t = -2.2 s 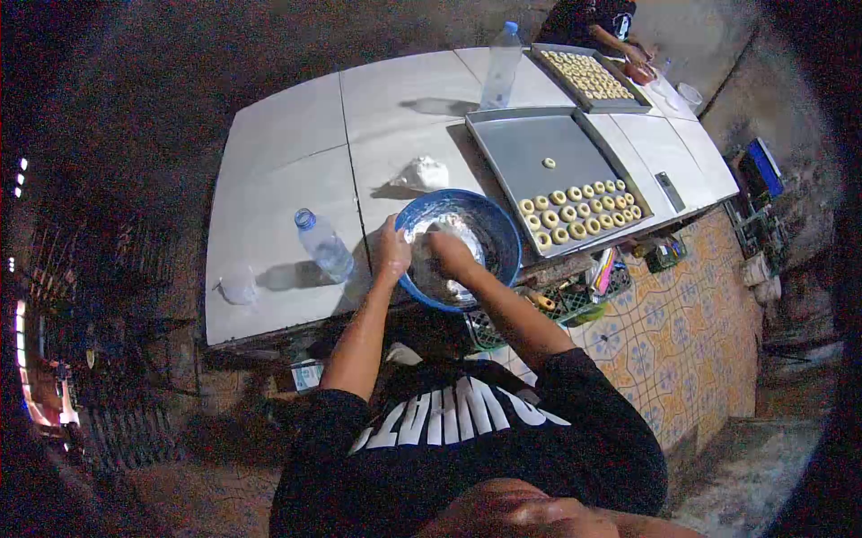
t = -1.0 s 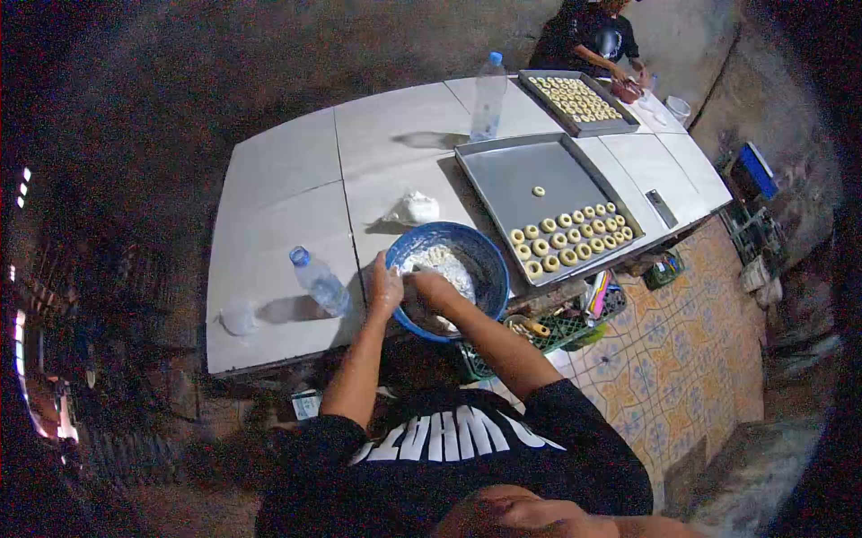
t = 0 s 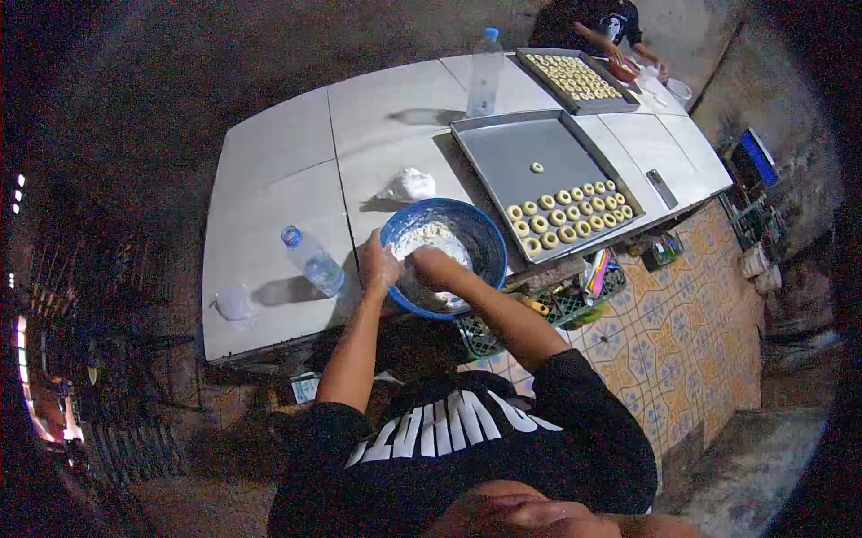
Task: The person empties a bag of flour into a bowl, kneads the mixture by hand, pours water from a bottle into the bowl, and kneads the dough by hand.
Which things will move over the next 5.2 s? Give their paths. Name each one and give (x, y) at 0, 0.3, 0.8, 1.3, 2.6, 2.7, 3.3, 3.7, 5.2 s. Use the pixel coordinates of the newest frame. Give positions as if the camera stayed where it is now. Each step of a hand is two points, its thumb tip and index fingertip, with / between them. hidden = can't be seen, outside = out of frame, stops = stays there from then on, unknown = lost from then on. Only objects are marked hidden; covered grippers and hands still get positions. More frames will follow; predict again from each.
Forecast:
right hand: (420, 274)/(415, 270) (434, 271)/(427, 255) (432, 260)/(431, 250) (444, 286)/(437, 276) (418, 261)/(414, 245) (417, 259)/(413, 240) (424, 278)/(431, 266) (424, 262)/(431, 259) (412, 253)/(419, 228)

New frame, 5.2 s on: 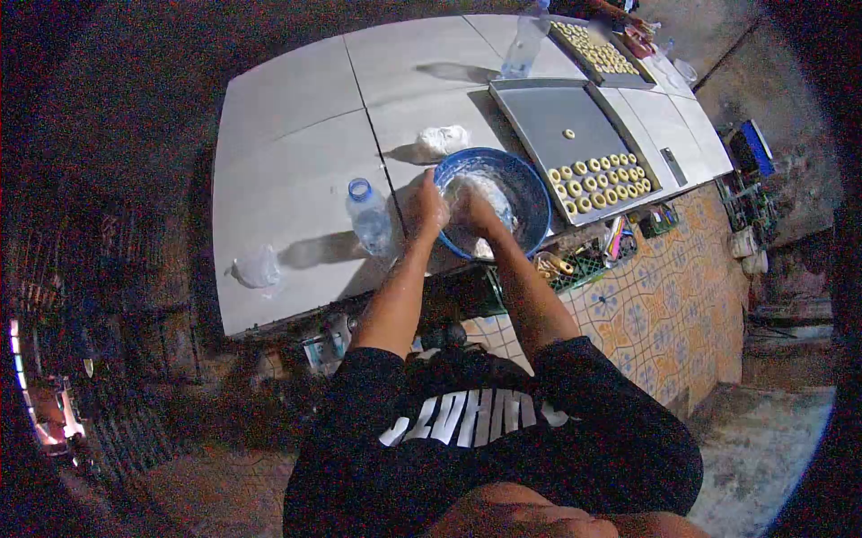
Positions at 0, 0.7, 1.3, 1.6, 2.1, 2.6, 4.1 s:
blue plastic mixing bowl: (490, 204) (494, 216) (496, 221) (491, 228) (491, 230) (490, 231) (484, 226)
white flour dough: (473, 207) (473, 231) (476, 227) (471, 230) (470, 235) (470, 237) (466, 223)
left hand: (435, 188)/(435, 171) (436, 202)/(434, 178) (442, 201)/(438, 178) (434, 208)/(431, 186) (436, 210)/(430, 188) (432, 210)/(432, 187) (435, 203)/(429, 184)
right hand: (453, 209)/(460, 183) (469, 248)/(469, 232) (461, 222)/(469, 205) (484, 219)/(476, 211) (484, 208)/(479, 221) (482, 238)/(477, 215) (441, 239)/(441, 234)

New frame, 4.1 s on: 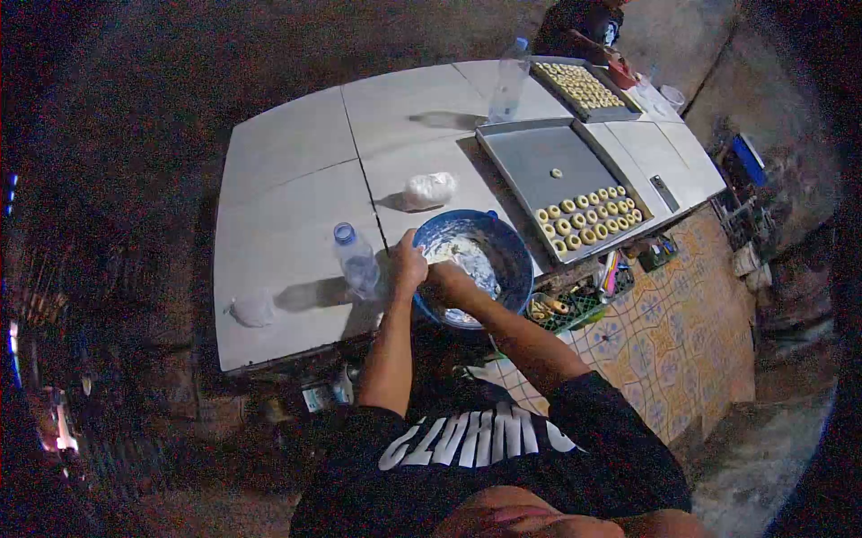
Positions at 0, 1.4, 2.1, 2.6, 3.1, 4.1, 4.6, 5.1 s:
left hand: (422, 249)/(417, 231) (424, 250)/(427, 233) (420, 248)/(421, 235) (422, 252)/(423, 234) (423, 251)/(424, 238) (427, 257)/(418, 238) (422, 255)/(416, 237) (416, 258)/(402, 247)
right hand: (431, 284)/(431, 279) (431, 279)/(437, 268) (447, 309)/(451, 303) (430, 278)/(436, 272) (443, 262)/(448, 249) (448, 300)/(441, 293) (465, 263)/(472, 249) (452, 273)/(444, 251)

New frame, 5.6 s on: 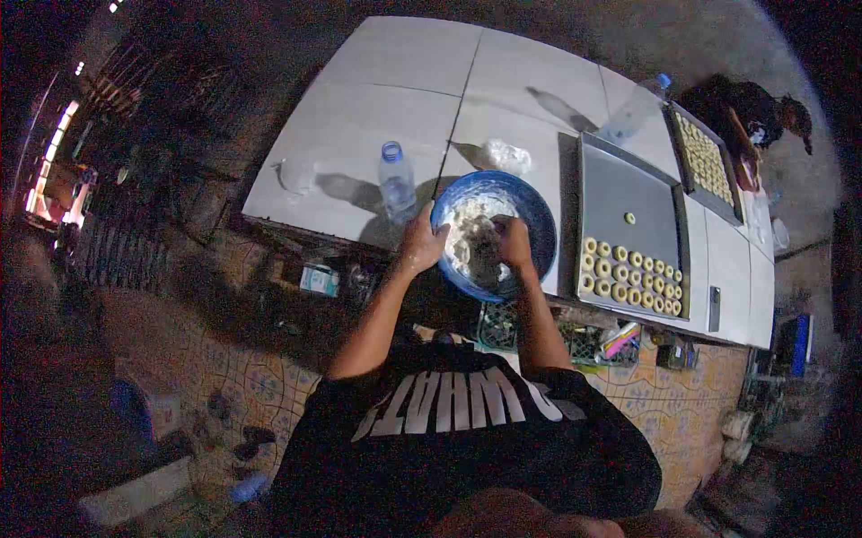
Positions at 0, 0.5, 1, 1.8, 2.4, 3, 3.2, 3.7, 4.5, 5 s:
small uncapped clear water bottle: (397, 184) (395, 180) (436, 177) (418, 156) (420, 151) (414, 153) (411, 154) (408, 160) (374, 156) (376, 157)
left hand: (444, 224)/(437, 212) (404, 196)/(377, 160) (440, 193)/(435, 158) (428, 166)/(450, 156) (429, 161)/(452, 154) (425, 161)/(447, 152) (420, 164)/(443, 154) (413, 174)/(440, 155) (389, 168)/(382, 148) (410, 232)/(412, 217)
right hand: (489, 225)/(493, 221) (497, 224)/(496, 221) (519, 245)/(520, 239) (529, 250)/(526, 249) (530, 251)/(529, 248) (530, 244)/(527, 243) (525, 241)/(522, 244) (525, 235)/(519, 236) (481, 218)/(493, 199) (459, 230)/(465, 206)

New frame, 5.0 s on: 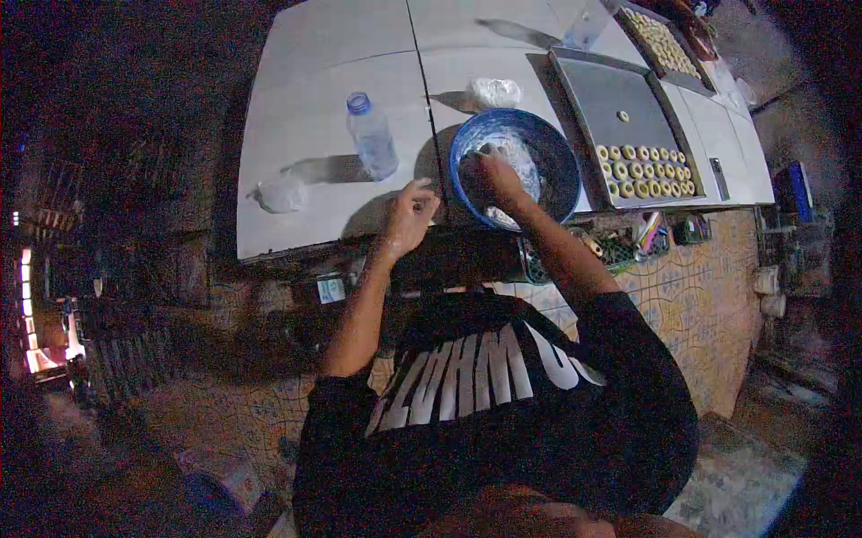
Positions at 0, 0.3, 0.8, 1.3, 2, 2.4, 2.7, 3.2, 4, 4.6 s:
white flour dough: (494, 180) (494, 193) (495, 189) (486, 165) (501, 183) (494, 191) (523, 191) (499, 175) (507, 193) (495, 183)
left hand: (437, 201)/(430, 185) (459, 170)/(447, 138) (454, 171)/(444, 142) (455, 163)/(442, 134) (467, 155)/(454, 125) (463, 156)/(455, 124) (463, 158)/(454, 126) (466, 155)/(463, 123) (474, 162)/(471, 126) (478, 157)/(472, 129)
right hand: (478, 180)/(475, 154) (501, 208)/(499, 199) (529, 199)/(525, 178) (490, 167)/(492, 146) (515, 174)/(512, 172) (512, 204)/(508, 203) (536, 183)/(534, 178) (479, 171)/(479, 161) (515, 200)/(514, 195) (501, 210)/(492, 197)

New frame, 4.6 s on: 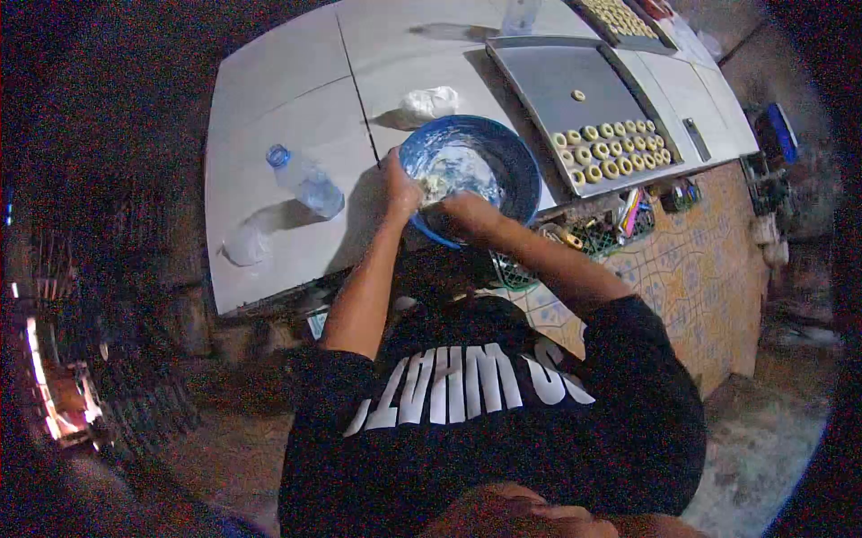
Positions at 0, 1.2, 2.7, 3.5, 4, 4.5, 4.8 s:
blue plastic mixing bowl: (470, 182) (475, 165) stops
white flour dough: (443, 199) (475, 169) (463, 179) (479, 174) (462, 192) (467, 174) (458, 178)
left hand: (420, 176)/(408, 148) (416, 168)/(409, 138) (415, 170)/(407, 136) (417, 164)/(404, 139) (417, 164)/(408, 137) (417, 166)/(412, 136) (411, 163)/(405, 131)
right hand: (454, 226)/(442, 214) (480, 165)/(490, 158) (474, 171)/(479, 160) (489, 172)/(492, 169) (459, 192)/(460, 192) (446, 163)/(451, 157) (449, 198)/(438, 193)

